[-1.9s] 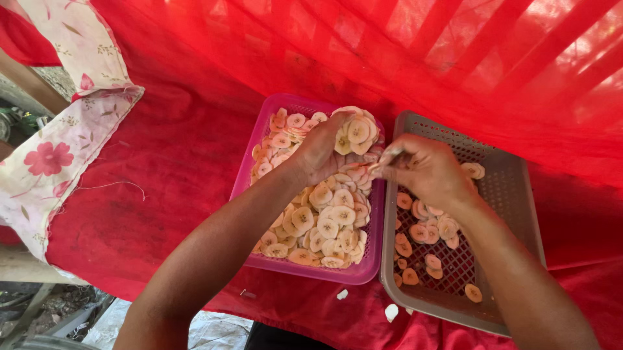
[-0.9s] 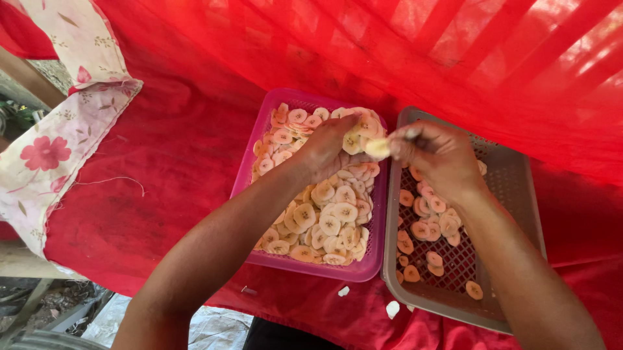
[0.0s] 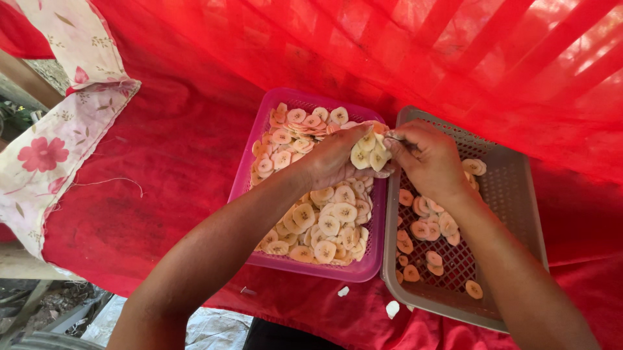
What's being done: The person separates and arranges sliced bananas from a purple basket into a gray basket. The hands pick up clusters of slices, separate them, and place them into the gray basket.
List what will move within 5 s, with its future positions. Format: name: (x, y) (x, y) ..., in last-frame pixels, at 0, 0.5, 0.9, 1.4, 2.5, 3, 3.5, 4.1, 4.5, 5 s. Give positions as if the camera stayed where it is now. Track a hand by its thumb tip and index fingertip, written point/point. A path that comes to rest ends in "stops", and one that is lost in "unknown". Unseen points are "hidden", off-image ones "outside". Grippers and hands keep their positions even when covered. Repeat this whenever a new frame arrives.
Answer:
bunch of banana slices: (371, 149) (363, 133) (369, 146) (363, 140) (376, 142) (372, 140) (364, 135) (369, 139) (367, 131) (361, 130)
left hand: (362, 124)/(387, 138) (349, 104)/(378, 121) (363, 104)/(383, 148) (356, 105)/(386, 137) (377, 155)/(389, 143) (372, 139)/(381, 135) (354, 110)/(381, 128) (369, 122)/(385, 131) (368, 139)/(370, 129) (355, 113)/(373, 124)
right hand: (388, 144)/(388, 137) (374, 181)/(361, 168) (374, 161)/(380, 131) (392, 144)/(387, 141) (374, 146)/(386, 123) (393, 136)/(393, 128) (387, 145)/(393, 127) (393, 138)/(390, 133) (401, 130)/(398, 130) (381, 160)/(385, 128)

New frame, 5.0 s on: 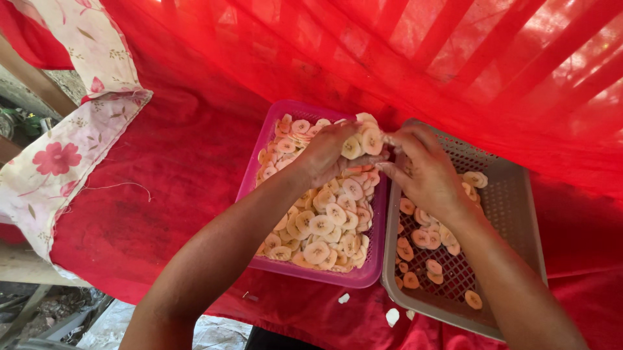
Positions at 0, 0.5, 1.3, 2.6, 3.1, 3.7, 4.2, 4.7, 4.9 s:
left hand: (358, 122)/(375, 133) (358, 124)/(378, 135) (351, 108)/(386, 133) (353, 108)/(386, 129) (360, 121)/(381, 133) (353, 111)/(379, 128) (369, 148)/(382, 140) (364, 120)/(382, 135) (367, 145)/(382, 137)
right hand: (383, 168)/(386, 137) (378, 164)/(385, 140) (372, 173)/(381, 149) (373, 172)/(381, 139) (387, 153)/(385, 144) (382, 160)/(390, 134) (391, 152)/(390, 139) (377, 177)/(375, 165) (388, 160)/(393, 136)

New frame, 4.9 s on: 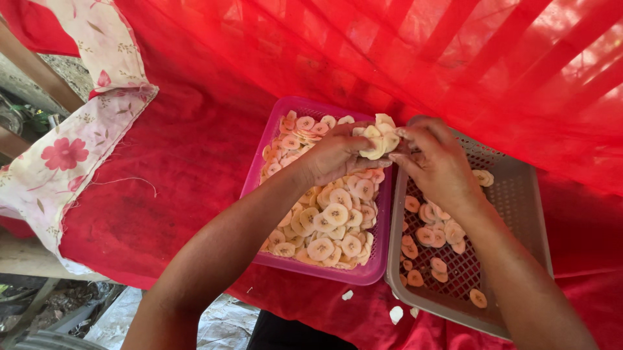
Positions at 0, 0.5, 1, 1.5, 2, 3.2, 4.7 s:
bunch of banana slices: (378, 137) (374, 135) (366, 122) (368, 113) (374, 131) (374, 129) (377, 135)
left hand: (372, 143)/(387, 135) (370, 140)/(385, 133) (363, 122)/(377, 116) (364, 113)/(379, 101) (352, 98)/(391, 122) (356, 102)/(390, 123) (367, 132)/(387, 132)
right hand: (393, 158)/(399, 134) (402, 145)/(405, 136) (353, 220)/(350, 172) (322, 204)/(315, 183) (372, 167)/(384, 135) (380, 155)/(388, 142) (377, 179)/(381, 168)

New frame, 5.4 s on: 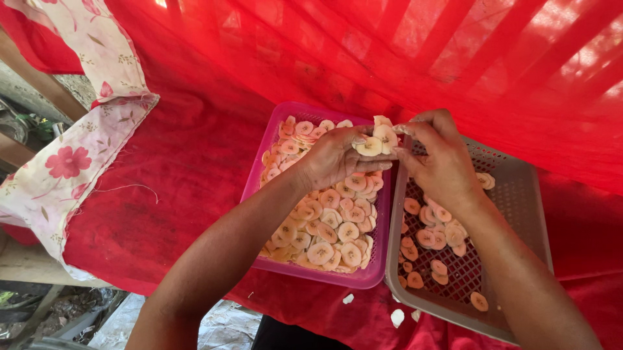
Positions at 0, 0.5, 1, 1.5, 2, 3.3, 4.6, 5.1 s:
bunch of banana slices: (377, 139) (377, 141) (371, 136) (375, 150) (371, 130) (377, 136) (376, 133) (352, 110)
left hand: (361, 125)/(388, 135) (364, 128)/(387, 136) (359, 115)/(380, 132) (358, 111)/(396, 146) (353, 117)/(378, 127) (369, 137)/(383, 138) (370, 139)/(379, 133) (348, 117)/(356, 111)
right hand: (396, 151)/(403, 129) (386, 164)/(391, 136) (382, 155)/(385, 146) (371, 170)/(376, 137) (368, 193)/(379, 178) (392, 138)/(396, 133) (391, 139)/(390, 138) (370, 167)/(368, 164)

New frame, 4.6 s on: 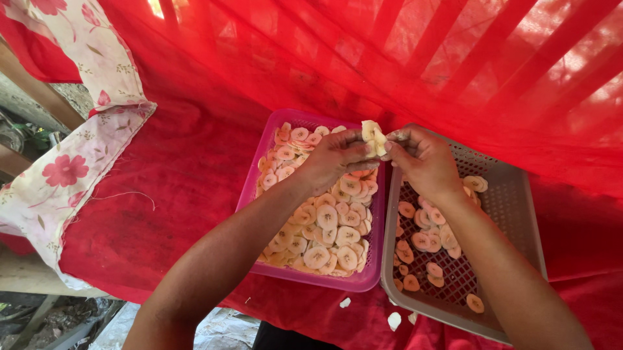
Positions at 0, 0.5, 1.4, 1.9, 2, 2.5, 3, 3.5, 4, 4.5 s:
bunch of banana slices: (374, 139) (349, 116) (372, 135) (363, 123) (365, 124) (378, 138) (379, 144) (369, 135) (355, 131) (356, 165)
left hand: (367, 145)/(377, 139) (346, 123)/(354, 117) (362, 135)/(372, 139) (352, 126)/(366, 129) (354, 126)/(365, 127) (368, 143)/(378, 134) (370, 141)/(375, 138) (358, 127)/(365, 127) (351, 124)/(359, 121) (349, 119)/(359, 124)
right hand: (388, 145)/(387, 144) (368, 172)/(366, 169) (372, 160)/(381, 137) (379, 155)/(378, 155) (376, 156)/(376, 157) (391, 140)/(381, 147) (387, 143)/(378, 148) (386, 150)/(376, 153) (367, 170)/(362, 165) (369, 168)/(368, 165)

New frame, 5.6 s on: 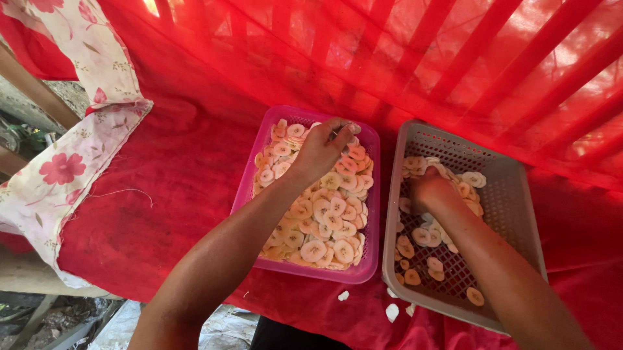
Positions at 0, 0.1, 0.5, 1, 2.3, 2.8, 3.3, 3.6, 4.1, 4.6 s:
large bunch of banana slices: (441, 176) (441, 176) (439, 176) (434, 180) (437, 158) (358, 146) (350, 132) (348, 131) (323, 107) (331, 111)
left hand: (352, 129)/(358, 131) (352, 129)/(358, 132) (352, 130)/(358, 133) (354, 131)/(360, 134) (356, 134)/(370, 147) (347, 122)/(375, 140) (348, 118)/(362, 125) (351, 120)/(358, 125) (323, 98)/(329, 99) (333, 104)/(338, 105)
right hand: (407, 210)/(414, 186) (413, 207)/(413, 182) (432, 202)/(419, 178) (439, 204)/(447, 167) (445, 143)/(432, 134) (368, 142)/(366, 123) (377, 118)/(373, 102) (385, 113)/(379, 110) (387, 117)/(378, 118) (383, 119)/(378, 114)

